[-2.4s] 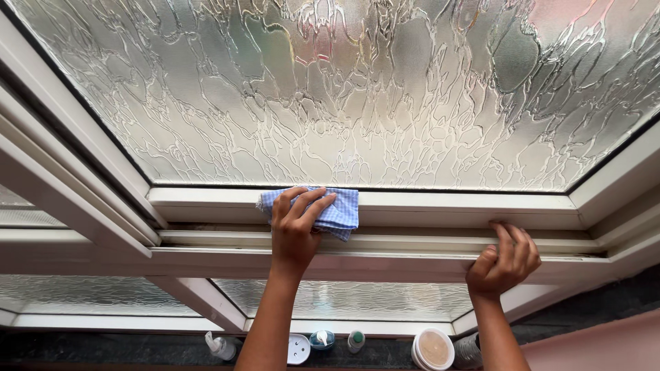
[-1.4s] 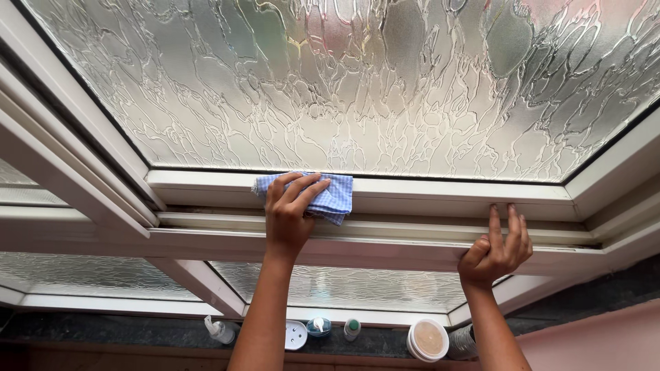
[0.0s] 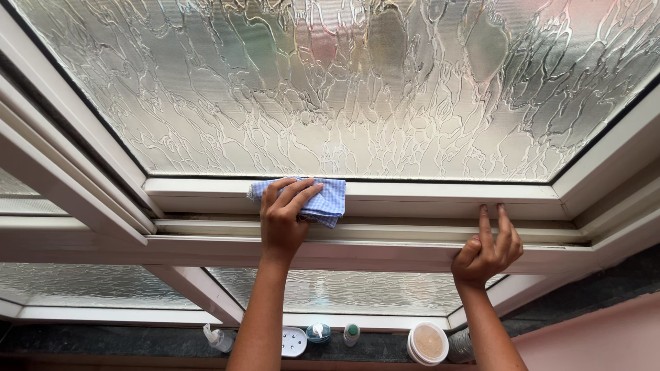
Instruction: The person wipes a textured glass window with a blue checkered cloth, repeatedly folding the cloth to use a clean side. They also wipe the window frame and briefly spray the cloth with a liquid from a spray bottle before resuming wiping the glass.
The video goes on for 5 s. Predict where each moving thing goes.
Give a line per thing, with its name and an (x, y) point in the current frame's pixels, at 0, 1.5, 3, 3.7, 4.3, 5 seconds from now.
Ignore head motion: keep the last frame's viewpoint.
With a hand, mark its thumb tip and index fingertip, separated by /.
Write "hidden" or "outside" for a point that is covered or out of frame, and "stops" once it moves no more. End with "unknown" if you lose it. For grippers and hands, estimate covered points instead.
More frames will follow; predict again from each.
blue checkered cloth: (306, 199) (305, 199) (360, 297) (330, 328) (295, 348) (274, 325)
left hand: (301, 204)/(317, 185) (300, 205)/(317, 186) (356, 287)/(358, 282) outside (221, 327)/(200, 329) (229, 330)/(214, 326)
right hand: (479, 237)/(483, 208) (478, 238)/(482, 208) (383, 291)/(373, 273) (340, 325)/(334, 319) (304, 323)/(297, 325) (274, 321)/(266, 332)

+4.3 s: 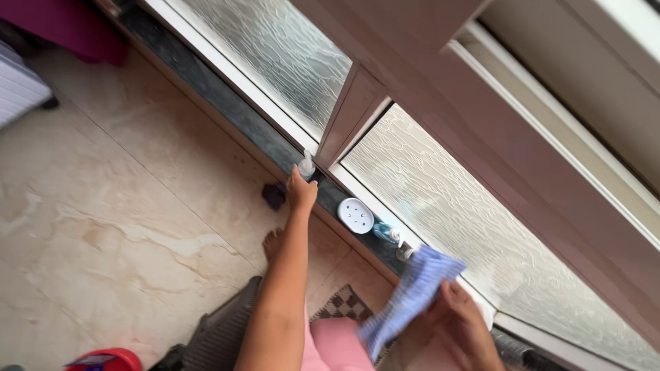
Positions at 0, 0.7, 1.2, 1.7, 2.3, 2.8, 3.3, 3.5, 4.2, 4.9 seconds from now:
blue checkered cloth: (412, 296) (437, 269) (419, 285) (540, 364) outside outside outside outside outside (450, 285)
clear spray bottle with white trigger: (306, 169) (308, 183) (327, 227) outside outside outside outside outside outside (369, 188)
left hand: (316, 184)/(297, 166) (317, 192)/(308, 175) (321, 224)/(322, 196) outside/(610, 335) outside outside outside outside outside/(493, 296) (359, 197)/(351, 174)
right hand: (449, 288)/(431, 278) (437, 264)/(418, 265) (450, 257)/(426, 249) outside/(544, 335) outside outside outside outside outside/(591, 365) (466, 309)/(461, 261)

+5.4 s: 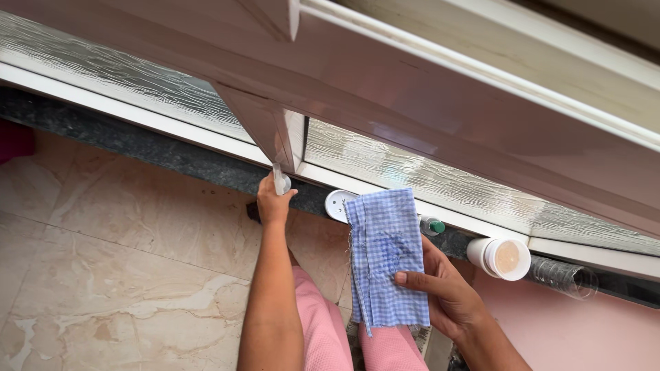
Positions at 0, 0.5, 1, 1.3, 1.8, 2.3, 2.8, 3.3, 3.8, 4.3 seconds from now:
blue checkered cloth: (387, 259) (396, 258) (387, 258) (382, 247) (466, 315) outside outside outside outside outside
clear spray bottle with white trigger: (280, 182) (282, 174) (281, 171) (302, 245) stops
left hand: (295, 191)/(277, 171) (293, 190)/(281, 168) (289, 188)/(285, 161) (279, 199)/(259, 180) (347, 286)/(352, 278) outside outside outside outside outside
right hand: (399, 277)/(390, 231) (410, 272)/(398, 235) (403, 268)/(390, 232) (398, 260)/(384, 225) (520, 280)/(473, 277) outside outside outside outside outside

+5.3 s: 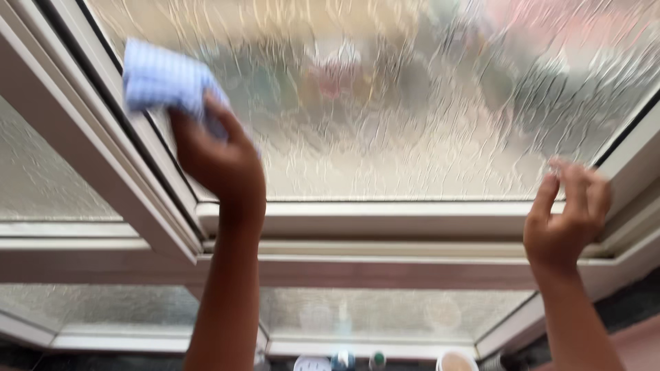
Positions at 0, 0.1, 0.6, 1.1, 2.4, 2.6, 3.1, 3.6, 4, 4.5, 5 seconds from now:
blue checkered cloth: (173, 85) outside outside (526, 54) outside outside (277, 70) (351, 184) (331, 199) outside outside
left hand: (214, 108)/(201, 97) (262, 54)/(239, 32) (198, 22)/outside (525, 71)/(534, 43) outside (374, 15)/outside (267, 53)/(275, 49) (324, 155)/(347, 149) (312, 204)/(316, 169) (208, 74)/(196, 61) (204, 86)/(167, 56)
right hand: (545, 177)/(550, 166) (543, 144)/(562, 120) (511, 159)/(536, 126) (507, 162)/(531, 130) (445, 49)/outside (428, 27)/outside (433, 23)/outside (362, 143)/(348, 113) (341, 183)/(316, 137) outside (389, 35)/(372, 5)

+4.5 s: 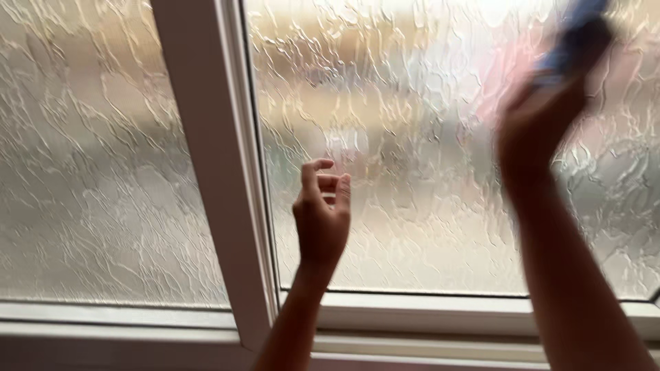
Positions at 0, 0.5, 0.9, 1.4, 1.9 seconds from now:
blue checkered cloth: (572, 43) (585, 57) (375, 144) (463, 62) (655, 105)
left hand: (344, 178)/(331, 166) (334, 187)/(310, 162) (330, 197)/(307, 172) stops
right hand: (507, 96)/(514, 71) (496, 153)/(485, 130) (400, 159)/(381, 150) (460, 121)/(448, 74) (613, 141)/(631, 96)

